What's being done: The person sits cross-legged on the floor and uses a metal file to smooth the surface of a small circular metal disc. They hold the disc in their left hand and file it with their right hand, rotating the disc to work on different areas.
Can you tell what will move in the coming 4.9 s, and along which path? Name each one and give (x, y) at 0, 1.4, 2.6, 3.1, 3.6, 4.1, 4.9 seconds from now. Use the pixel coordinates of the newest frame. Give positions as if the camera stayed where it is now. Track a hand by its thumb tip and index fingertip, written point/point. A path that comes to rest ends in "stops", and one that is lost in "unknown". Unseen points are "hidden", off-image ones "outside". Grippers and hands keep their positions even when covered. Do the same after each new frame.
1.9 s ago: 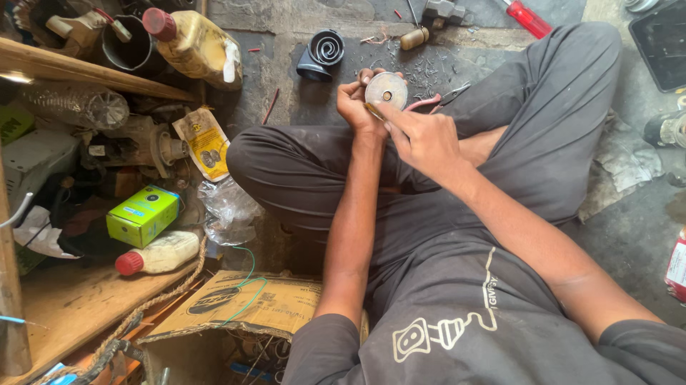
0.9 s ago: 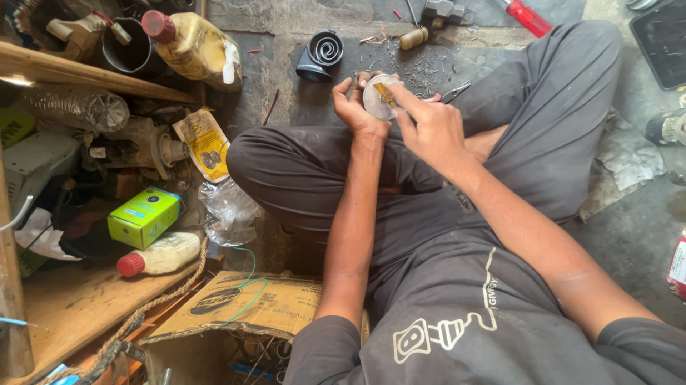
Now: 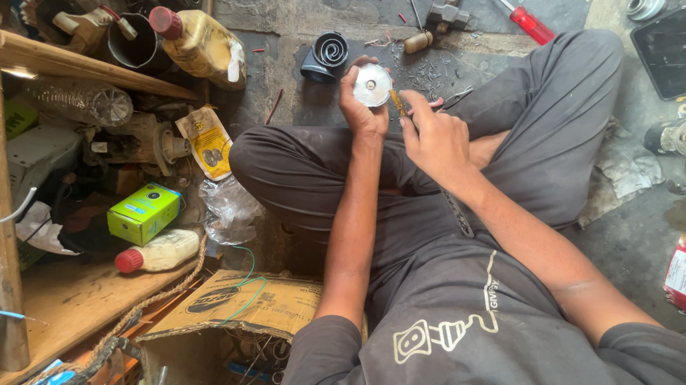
flat metal file blade with yellow tip: (431, 165) (418, 156) (424, 160) (423, 160) (420, 154) (423, 162) (417, 159)
left hand: (352, 71)/(363, 58) (338, 82)/(363, 67) (332, 86)/(359, 74) (332, 86)/(358, 76) (333, 84)/(359, 74) (329, 86)/(356, 74) (328, 87)/(350, 75)

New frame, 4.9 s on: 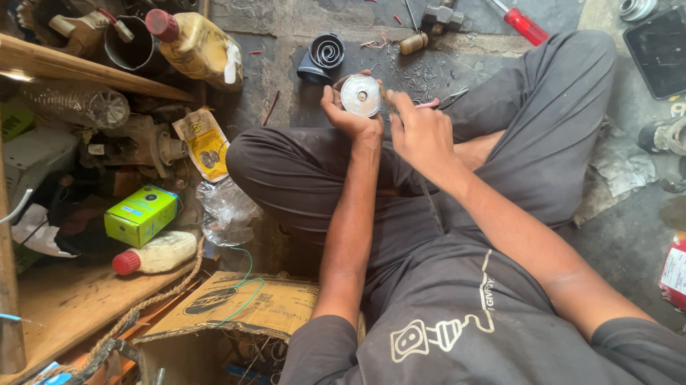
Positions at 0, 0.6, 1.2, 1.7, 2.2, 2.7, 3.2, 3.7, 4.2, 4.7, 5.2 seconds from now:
flat metal file blade with yellow tip: (414, 163) (418, 173) (418, 165) (425, 178) (418, 161) (410, 163) (409, 168) (405, 163) (404, 164) (402, 176) (399, 174)

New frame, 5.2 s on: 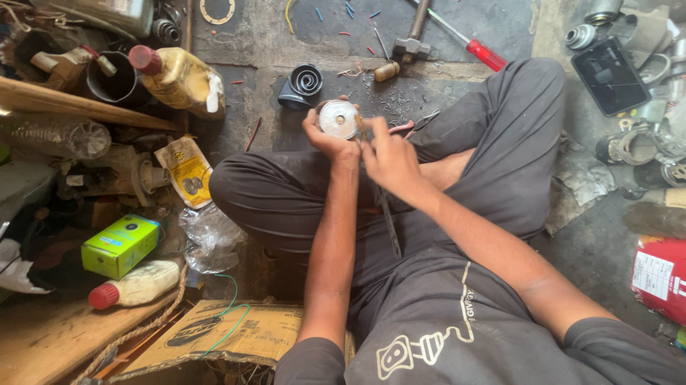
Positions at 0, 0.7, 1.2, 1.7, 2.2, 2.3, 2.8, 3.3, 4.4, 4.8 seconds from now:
small circular metal disc: (339, 120) (341, 114) (342, 116) (366, 116) (378, 112) (375, 110) (375, 115) (369, 116) (372, 120) (371, 121)
flat metal file blade with yellow tip: (379, 187) (380, 187) (382, 188) (400, 168) (413, 160) (418, 163) (424, 166) (428, 167) (422, 162) (427, 167)
left hand: (313, 113)/(329, 103) (312, 107)/(328, 97) (318, 108)/(329, 99) (343, 110)/(360, 92) (383, 103)/(385, 93) (379, 101)/(372, 89) (384, 110)/(378, 93) (380, 111)/(373, 95) (381, 115)/(376, 99) (382, 117)/(377, 101)
right hand: (365, 143)/(370, 122) (365, 146)/(371, 125) (368, 143)/(373, 123) (389, 122)/(389, 102) (394, 114)/(396, 92) (397, 116)/(407, 88) (399, 128)/(396, 100) stops

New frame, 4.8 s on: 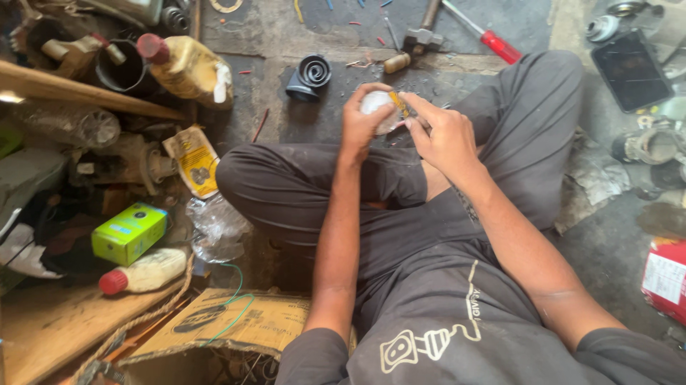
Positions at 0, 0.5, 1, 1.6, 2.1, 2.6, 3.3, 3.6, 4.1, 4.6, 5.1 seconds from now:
small circular metal disc: (381, 111) (354, 109) (356, 105) (360, 106) (358, 114) (357, 111) (357, 107) (353, 110) (354, 108) (354, 109) (356, 114)
flat metal file blade with yellow tip: (437, 158) (449, 191) stops
left hand: (392, 106)/(387, 90) (357, 87)/(354, 83) (354, 89)/(350, 83) (363, 91)/(357, 82) (372, 91)/(360, 91) (365, 92)/(355, 89) (367, 97)/(353, 85) (365, 90)/(350, 87) (363, 93)/(348, 85) (359, 99)/(347, 87) (358, 90)/(350, 91)
right hand: (409, 118)/(404, 90) (591, 109)/(611, 90) (596, 111)/(678, 56) (594, 127)/(660, 81) (591, 127)/(655, 87) (597, 123)/(673, 80) (596, 125)/(668, 83) (596, 126)/(666, 87) (595, 127)/(664, 87) (596, 120)/(674, 82) (596, 119)/(672, 79)

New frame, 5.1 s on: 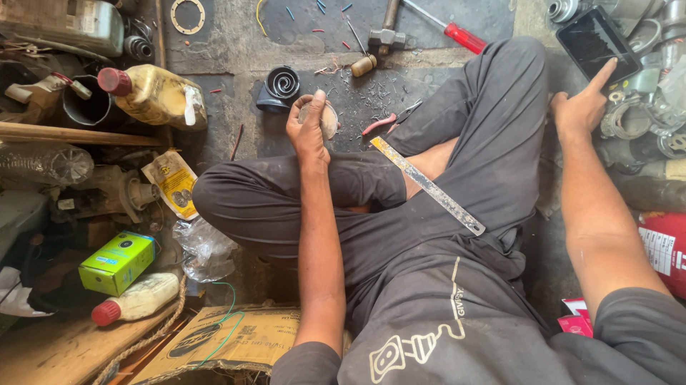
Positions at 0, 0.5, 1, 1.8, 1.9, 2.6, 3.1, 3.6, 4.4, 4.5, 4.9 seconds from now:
small circular metal disc: (322, 120) (320, 118) (319, 115) (332, 103) (335, 102) (336, 107) (330, 105) (335, 112) stops
flat metal file blade with yellow tip: (428, 186) (428, 186) (428, 186) (428, 157) (425, 158) (392, 160) (402, 163) (394, 165) (396, 164) stops
left hand: (320, 96)/(313, 97) (318, 95)/(309, 95) (319, 98)/(308, 93) (341, 97)/(323, 76) (337, 93)/(329, 79) (328, 87)/(333, 84) (316, 86)/(328, 86) (324, 85)/(338, 90) stops
right hand: (564, 95)/(632, 47) (558, 87)/(621, 34) (572, 82)/(635, 47) (410, 139)/(420, 91) (404, 137)/(406, 89) (369, 139)/(356, 99) (377, 143)/(369, 103) (368, 143)/(354, 104) stops

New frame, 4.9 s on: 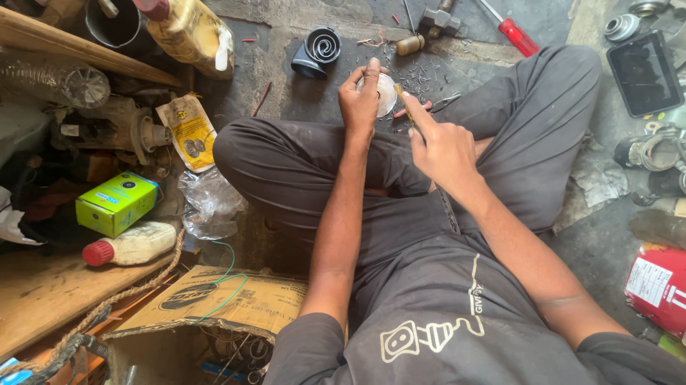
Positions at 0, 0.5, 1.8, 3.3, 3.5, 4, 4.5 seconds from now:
left hand: (375, 61)/(386, 73) (377, 64)/(387, 73) (379, 65)/(388, 76) (351, 65)/(395, 86) (343, 69)/(394, 88) (346, 64)/(397, 88) (341, 64)/(392, 87)

